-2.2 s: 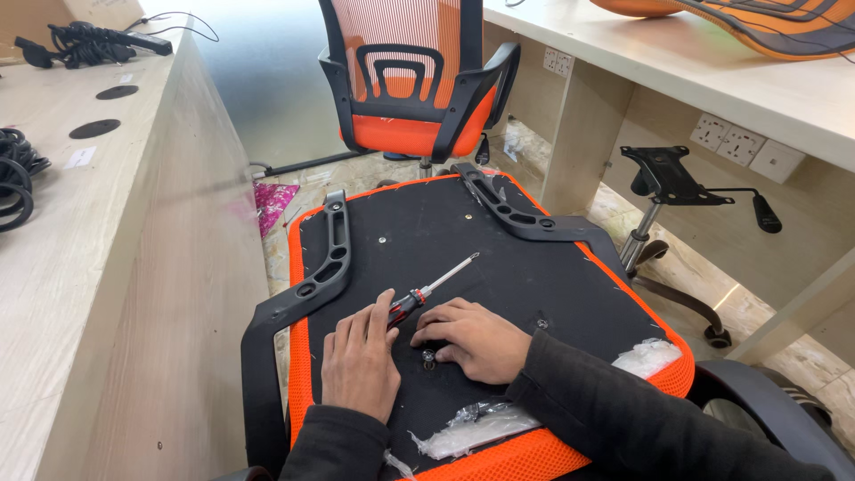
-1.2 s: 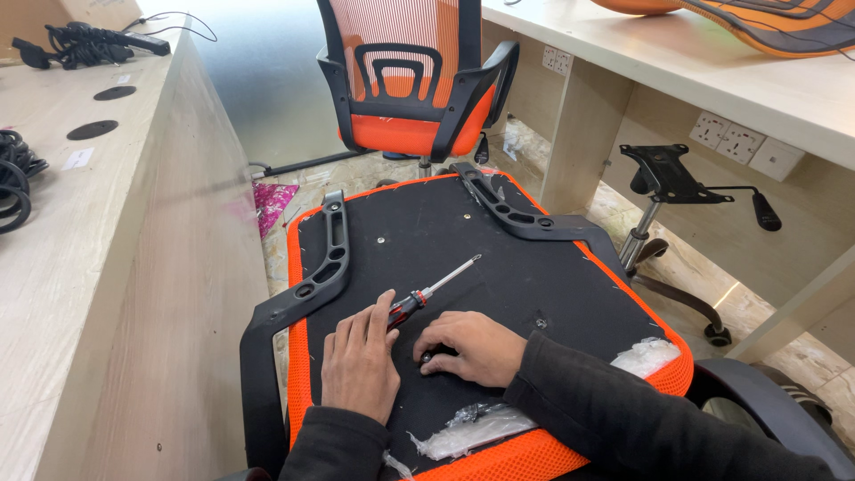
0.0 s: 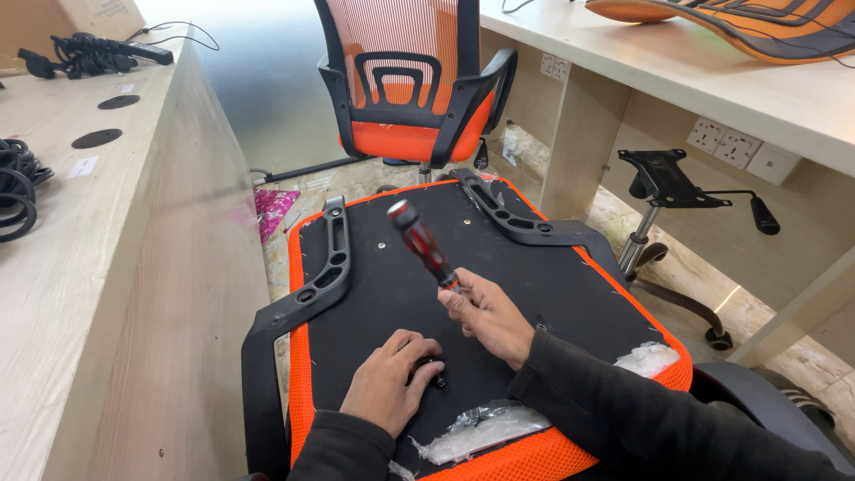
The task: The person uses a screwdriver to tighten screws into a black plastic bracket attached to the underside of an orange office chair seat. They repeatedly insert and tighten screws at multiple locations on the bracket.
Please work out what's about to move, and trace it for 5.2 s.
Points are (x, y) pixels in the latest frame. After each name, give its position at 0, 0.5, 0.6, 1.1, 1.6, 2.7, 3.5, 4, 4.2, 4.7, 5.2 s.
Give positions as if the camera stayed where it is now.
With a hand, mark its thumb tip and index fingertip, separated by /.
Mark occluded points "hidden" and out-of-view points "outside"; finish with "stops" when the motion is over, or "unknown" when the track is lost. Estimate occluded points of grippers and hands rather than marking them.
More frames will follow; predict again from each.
red and black screwdriver: (438, 265) (448, 274) (448, 265) (441, 278) (420, 281) (406, 293) (413, 284) stops
left hand: (439, 367)/(435, 356) (430, 367)/(423, 346) (435, 371)/(426, 349) (432, 368)/(428, 339) (433, 362)/(425, 354) (430, 357)/(435, 349) (432, 358)/(433, 350) (428, 362)/(429, 348) (433, 365)/(428, 357) (429, 362)/(432, 349) (433, 363)/(437, 352)
right hand: (444, 292)/(445, 305) (429, 310)/(429, 326) (433, 303)/(434, 317) (427, 318)/(430, 324) (417, 339)/(419, 336) (421, 335)/(410, 335) (421, 329)/(414, 328) stops

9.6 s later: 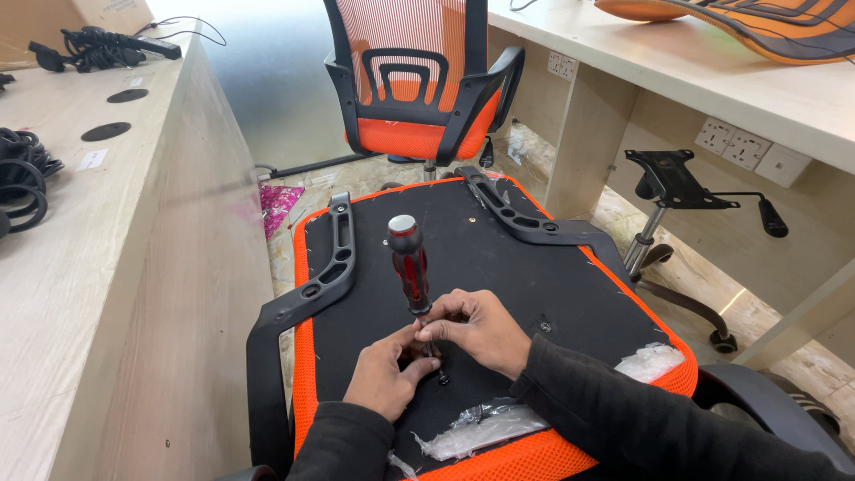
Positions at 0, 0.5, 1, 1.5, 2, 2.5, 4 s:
small black bolt: (442, 377) (442, 377) (442, 377) (442, 377) (442, 377) (421, 381) (423, 353)
left hand: (436, 361)/(436, 334) (433, 363)/(430, 334) (433, 360)/(437, 341) (435, 364)/(434, 343) (432, 359)/(434, 346) (432, 360)/(447, 349) (415, 341)/(421, 340)

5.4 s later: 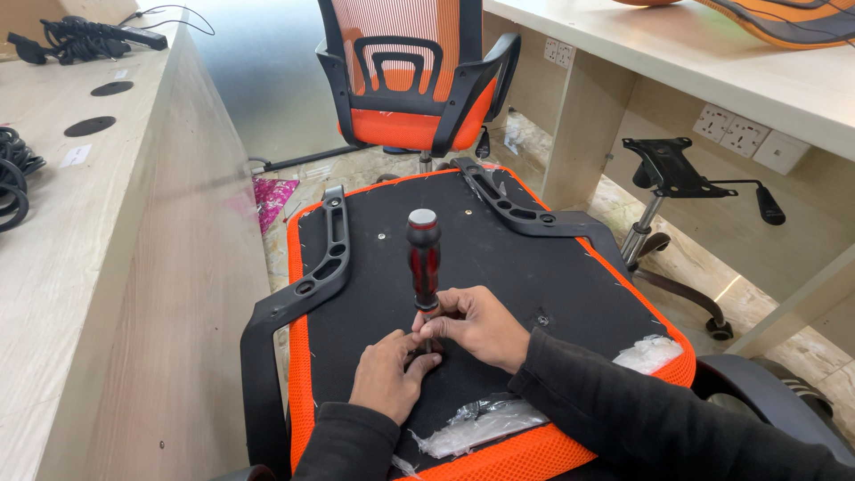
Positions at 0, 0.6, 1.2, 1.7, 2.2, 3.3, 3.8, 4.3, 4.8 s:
red and black screwdriver: (425, 283) (422, 279) (418, 290) (423, 278) (416, 286) (464, 243) (486, 228) (558, 197) (567, 200)
left hand: (434, 360)/(434, 350) (431, 359)/(425, 351) (431, 363)/(424, 358) (432, 358)/(429, 349) (434, 360)/(434, 355) (433, 336)/(432, 328) (418, 328)/(421, 339) (355, 285)/(311, 274) (357, 294)/(301, 291)
right hand: (425, 329)/(418, 328) (424, 329)/(414, 326) (420, 336)/(423, 331) (421, 331)/(418, 331) (423, 328)/(412, 328) (478, 250)/(453, 247) (490, 254)/(482, 252) (563, 210)/(573, 205) (574, 215)/(584, 212)

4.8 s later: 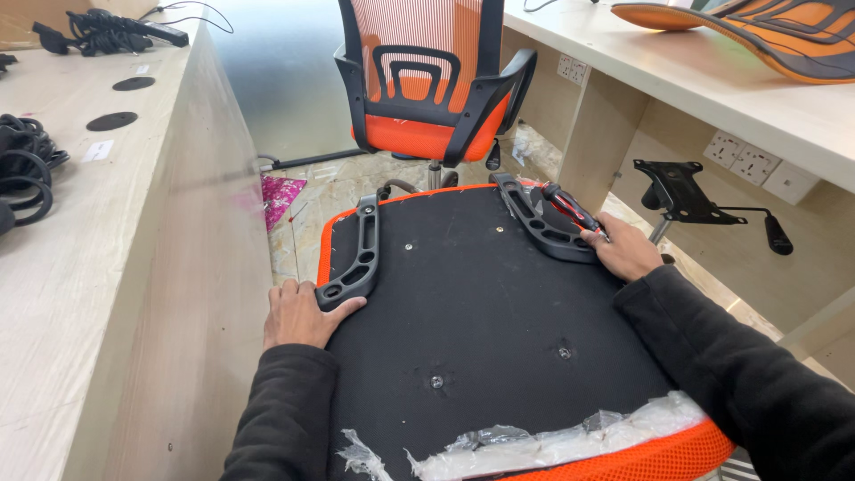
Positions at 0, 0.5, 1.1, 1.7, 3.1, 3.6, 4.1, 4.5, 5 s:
red and black screwdriver: (580, 218) (572, 230) (451, 159) (424, 168) (409, 167) (397, 168) (395, 169) (394, 170) (403, 172)
orange chair seat with black underside and armrests: (492, 325) (482, 327) (462, 314) stops
left hand: (366, 302)/(309, 296) (362, 296)/(305, 287) (385, 215)/(391, 220) (379, 200)/(388, 205) (417, 235)/(409, 229) (416, 234)/(405, 231) (415, 230)/(402, 231) (414, 229)/(402, 229) (416, 234)/(408, 227)
right hand: (586, 233)/(596, 231) (576, 241)/(583, 234) (445, 170)/(439, 173) (416, 185)/(411, 182) (407, 180)/(398, 180) (403, 177)/(390, 179) (397, 199)/(397, 199) (402, 199)/(395, 200) (406, 204)/(400, 203)

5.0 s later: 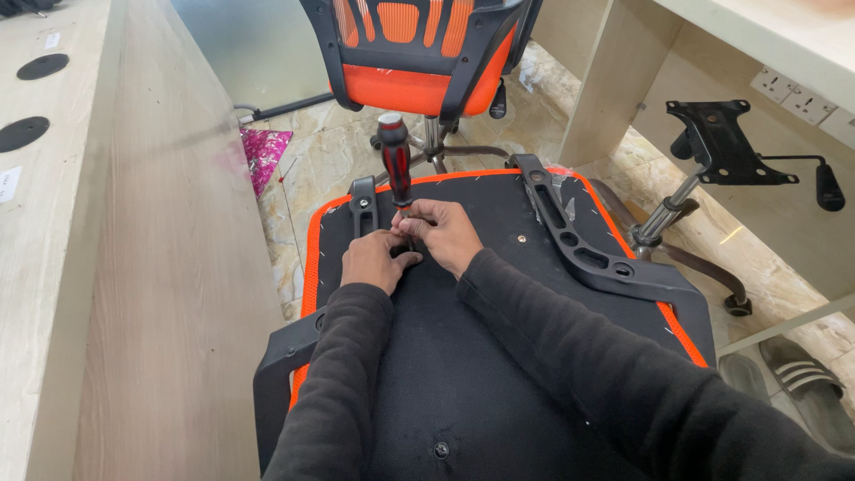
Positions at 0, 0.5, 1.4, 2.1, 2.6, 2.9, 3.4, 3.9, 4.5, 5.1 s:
red and black screwdriver: (399, 179) (390, 180) (403, 176) (395, 182) (410, 180) (404, 180) (399, 178) (379, 178) (389, 175) (416, 173)
left hand: (420, 257)/(409, 245) (420, 253)/(404, 245) (420, 254)/(403, 247) (420, 255)/(398, 247) (420, 259)/(402, 250) (417, 261)/(401, 254) (421, 258)/(395, 256) (412, 253)/(395, 247) stops

